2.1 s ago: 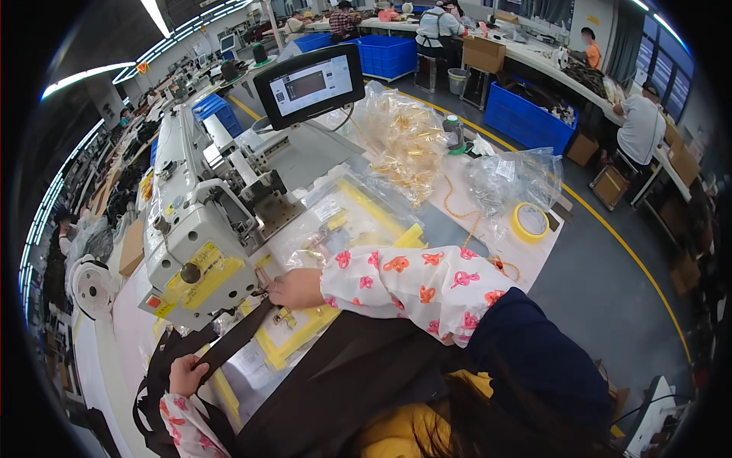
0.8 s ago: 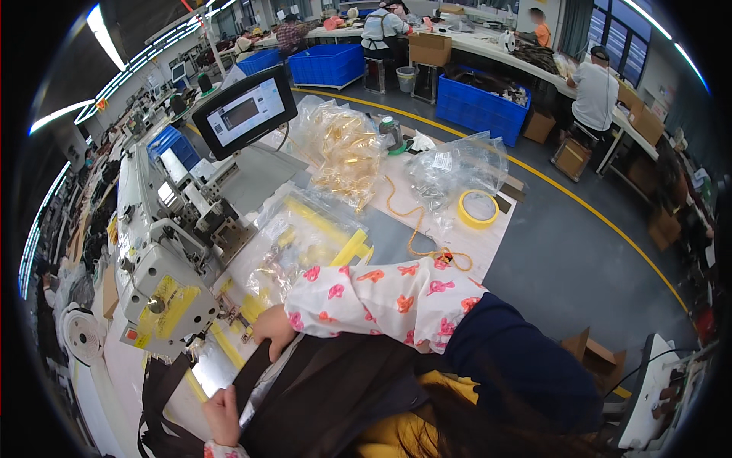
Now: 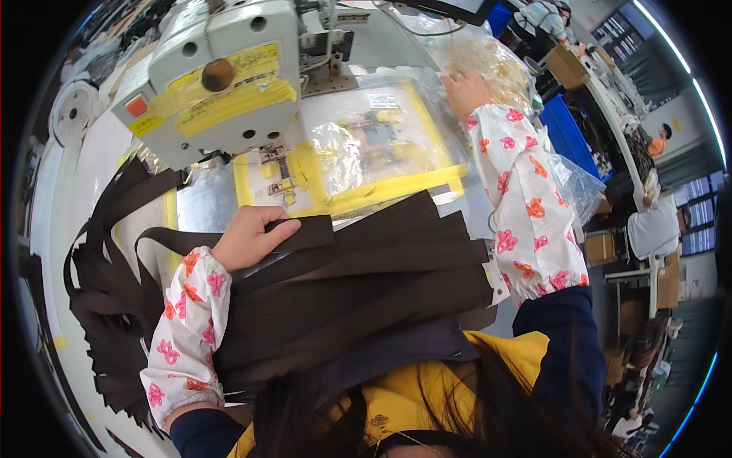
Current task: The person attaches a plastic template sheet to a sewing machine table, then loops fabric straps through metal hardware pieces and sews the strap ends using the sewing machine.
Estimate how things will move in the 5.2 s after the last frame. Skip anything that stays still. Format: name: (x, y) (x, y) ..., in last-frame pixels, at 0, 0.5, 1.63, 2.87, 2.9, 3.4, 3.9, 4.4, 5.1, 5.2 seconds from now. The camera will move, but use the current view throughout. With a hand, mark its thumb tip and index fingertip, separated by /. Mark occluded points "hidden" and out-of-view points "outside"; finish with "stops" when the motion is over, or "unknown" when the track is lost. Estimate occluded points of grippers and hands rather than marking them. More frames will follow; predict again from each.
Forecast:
dark brown webbing strap: (194, 242) (194, 234) (192, 234) (199, 229) (200, 230) (198, 232) (190, 229) (193, 231) (210, 187) (212, 187)
gold metal clasp in plastic wrap: hidden hidden (303, 193) (326, 211) (327, 211) (329, 212) (317, 215) (316, 214) (324, 167) (323, 161)
left hand: (295, 226)/(285, 233) (300, 209)/(284, 230) (308, 206)/(306, 181) (302, 199)/(295, 191) (305, 199)/(297, 191) (294, 200)/(292, 187) (296, 188)/(291, 199) (292, 193)/(288, 203) (284, 171)/(290, 158) (284, 177)/(293, 157)
right hand: (449, 87)/(445, 80) (462, 84)/(463, 80) (295, 191)/(298, 177) (306, 179)/(309, 195) (309, 178)/(308, 193) (308, 177)/(304, 198) (303, 183)/(310, 192) (303, 184)/(315, 191) (311, 151)/(303, 164) (317, 135)/(308, 147)

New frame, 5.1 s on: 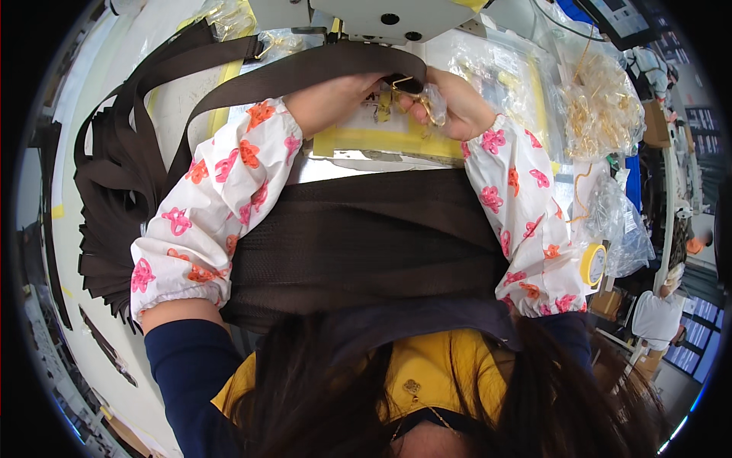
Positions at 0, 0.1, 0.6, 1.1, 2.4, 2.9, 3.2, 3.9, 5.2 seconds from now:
dark brown webbing strap: (280, 76) (282, 76) (291, 73) (294, 74) (262, 78) (258, 75) (253, 73) (246, 59) (241, 56)
gold metal clasp in plastic wrap: (421, 97) (424, 91) (419, 78) (409, 81) hidden hidden hidden hidden hidden
left hand: (377, 85)/(389, 74) (370, 92)/(389, 75) (373, 93)/(389, 76) (376, 104)/(388, 88) (356, 96)/(378, 82) (354, 85)/(368, 76) (352, 83)/(363, 75) (352, 65)/(362, 62) (350, 70)/(361, 65)
right hand: (413, 76)/(398, 86) (429, 62)/(411, 70) (408, 91)/(418, 66) (397, 90)/(404, 66) (408, 97)/(400, 83) (409, 96)/(402, 88) (414, 92)/(398, 82) (420, 82)/(398, 63) (419, 76)/(397, 68)

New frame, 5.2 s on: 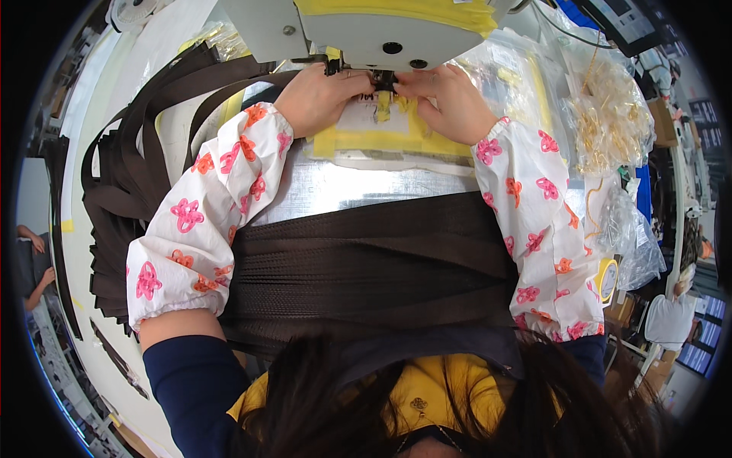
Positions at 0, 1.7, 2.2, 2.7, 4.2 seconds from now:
dark brown webbing strap: hidden (362, 204) (358, 186) (388, 153) (428, 153)
right hand: (425, 98)/(402, 90) (413, 195)/(420, 182) (421, 191)/(432, 181) (421, 167)/(419, 154) (438, 374)/(432, 364)

